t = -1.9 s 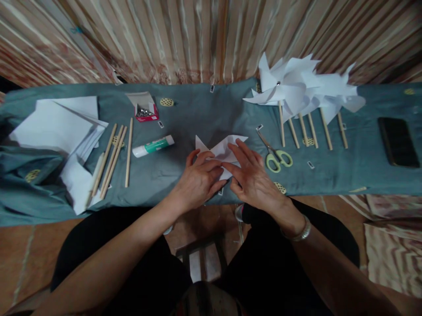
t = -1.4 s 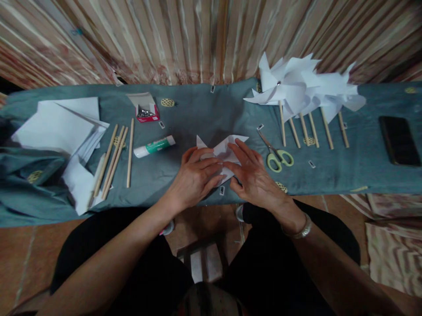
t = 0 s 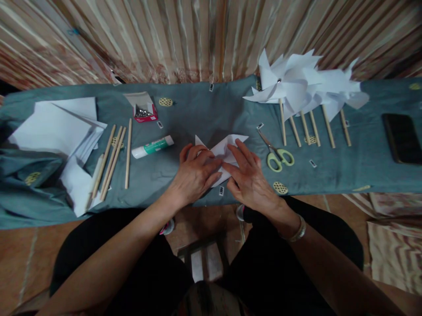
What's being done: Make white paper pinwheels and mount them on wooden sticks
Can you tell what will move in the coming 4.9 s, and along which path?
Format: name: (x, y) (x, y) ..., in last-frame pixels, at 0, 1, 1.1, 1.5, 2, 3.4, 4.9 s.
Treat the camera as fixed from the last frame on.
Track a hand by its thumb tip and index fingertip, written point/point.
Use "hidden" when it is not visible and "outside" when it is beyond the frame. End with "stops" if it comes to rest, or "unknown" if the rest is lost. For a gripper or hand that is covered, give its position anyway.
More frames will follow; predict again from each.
white paper pinwheel: (221, 161) (222, 160) (222, 161) (222, 160) (222, 161) (219, 160) (208, 163)
left hand: (219, 173)/(222, 163) (220, 173)/(224, 168) (220, 173)/(224, 169) (221, 172)/(223, 170) (222, 172)/(223, 169) (212, 161)/(216, 152) (211, 166)/(208, 159)
right hand: (232, 177)/(215, 165) (234, 179)/(220, 166) (233, 179)/(219, 167) (233, 179)/(222, 159) (232, 179)/(221, 159) (229, 172)/(218, 168) (215, 183)/(203, 163)

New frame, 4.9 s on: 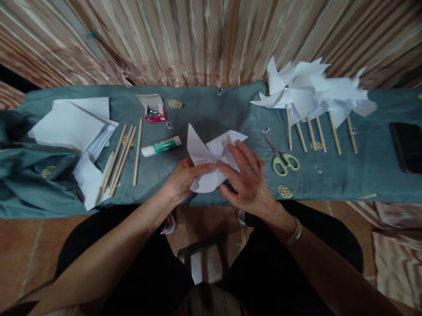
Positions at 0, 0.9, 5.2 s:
white paper pinwheel: (216, 163) (213, 161) (109, 88)
left hand: (219, 167)/(216, 160) (216, 164)/(212, 158) (107, 86)/(106, 86)

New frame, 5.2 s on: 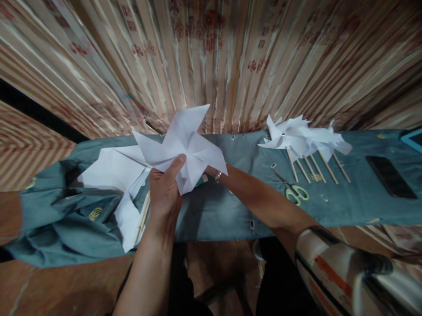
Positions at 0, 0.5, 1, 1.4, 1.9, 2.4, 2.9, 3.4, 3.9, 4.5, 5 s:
white paper pinwheel: (186, 154) (190, 153) (186, 152) (212, 160) (226, 165) (232, 172) (232, 172) (233, 173) (251, 179) (252, 182) (252, 182)
left hand: (189, 154)/(181, 151) (192, 154)/(184, 147) (189, 154)/(181, 147) (216, 161)/(204, 151) (230, 166)/(223, 164) (233, 173)/(230, 171) (232, 173)/(229, 170) (233, 175)/(230, 171) (254, 182)/(248, 179) stops

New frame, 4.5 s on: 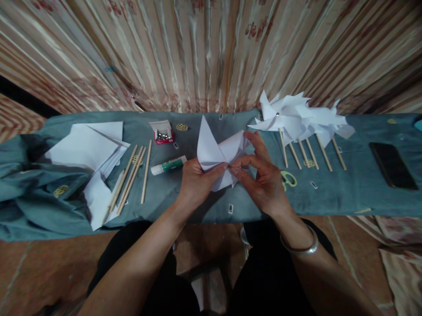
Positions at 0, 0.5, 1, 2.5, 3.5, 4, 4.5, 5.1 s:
white paper pinwheel: (226, 162) (226, 163) (225, 164) (225, 162) (225, 169) stops

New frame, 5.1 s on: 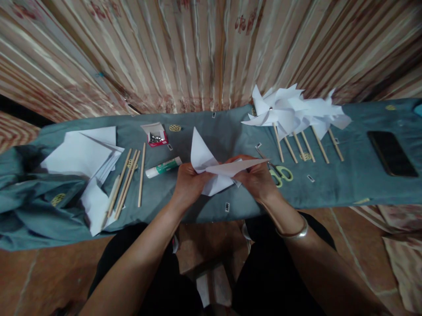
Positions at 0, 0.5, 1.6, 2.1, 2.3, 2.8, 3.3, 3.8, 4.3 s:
white paper pinwheel: (216, 170) (217, 170) (219, 171) (219, 174) (220, 176) (220, 176) (220, 177) (213, 179) (210, 189)
left hand: (223, 170)/(220, 168) (221, 171)/(218, 168) (227, 171)/(221, 167) (226, 172)/(220, 170) (227, 174)/(220, 172) (228, 177)/(221, 173) (225, 178)/(220, 173) (219, 179)/(214, 175) (215, 189)/(213, 189)
right hand: (222, 171)/(223, 169) (222, 171)/(225, 170) (228, 171)/(226, 170) (228, 175)/(228, 173) (226, 177)/(229, 177) (230, 178)/(228, 173) (229, 179)/(228, 174) (225, 178)/(221, 175) (216, 192)/(214, 190)

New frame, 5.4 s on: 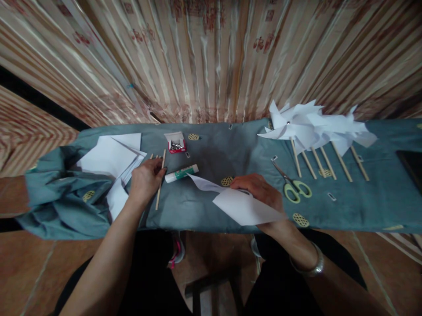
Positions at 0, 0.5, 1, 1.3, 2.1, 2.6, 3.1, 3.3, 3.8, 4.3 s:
white paper pinwheel: (224, 192) (226, 194) (236, 199) (243, 195) (246, 195) (246, 182) (238, 183) (237, 184) (232, 183) (233, 189)
wooden stick: (161, 179) (155, 167) (223, 201) (231, 205) (230, 207) (222, 215) (218, 217) (216, 218) (215, 222) (218, 238)
silver thumbtack: hidden hidden hidden hidden hidden (247, 181) (239, 183) (239, 183) (233, 183) (233, 188)
left hand: (164, 168)/(164, 161) (159, 162)/(161, 157) (230, 200)/(223, 199) (235, 205)/(230, 196) (236, 206)/(232, 205) (235, 204)/(235, 206) (230, 207)/(226, 216) (227, 208)/(224, 218) (229, 209)/(226, 221) (232, 221)/(229, 226)
right hand: (232, 197)/(229, 191) (235, 199)/(231, 194) (247, 203)/(243, 200) (260, 200)/(252, 197) (262, 197)/(252, 193) (249, 185)/(247, 181) (241, 183)/(240, 182) (240, 185)/(238, 182) (235, 186)/(234, 183) (233, 194)/(235, 188)

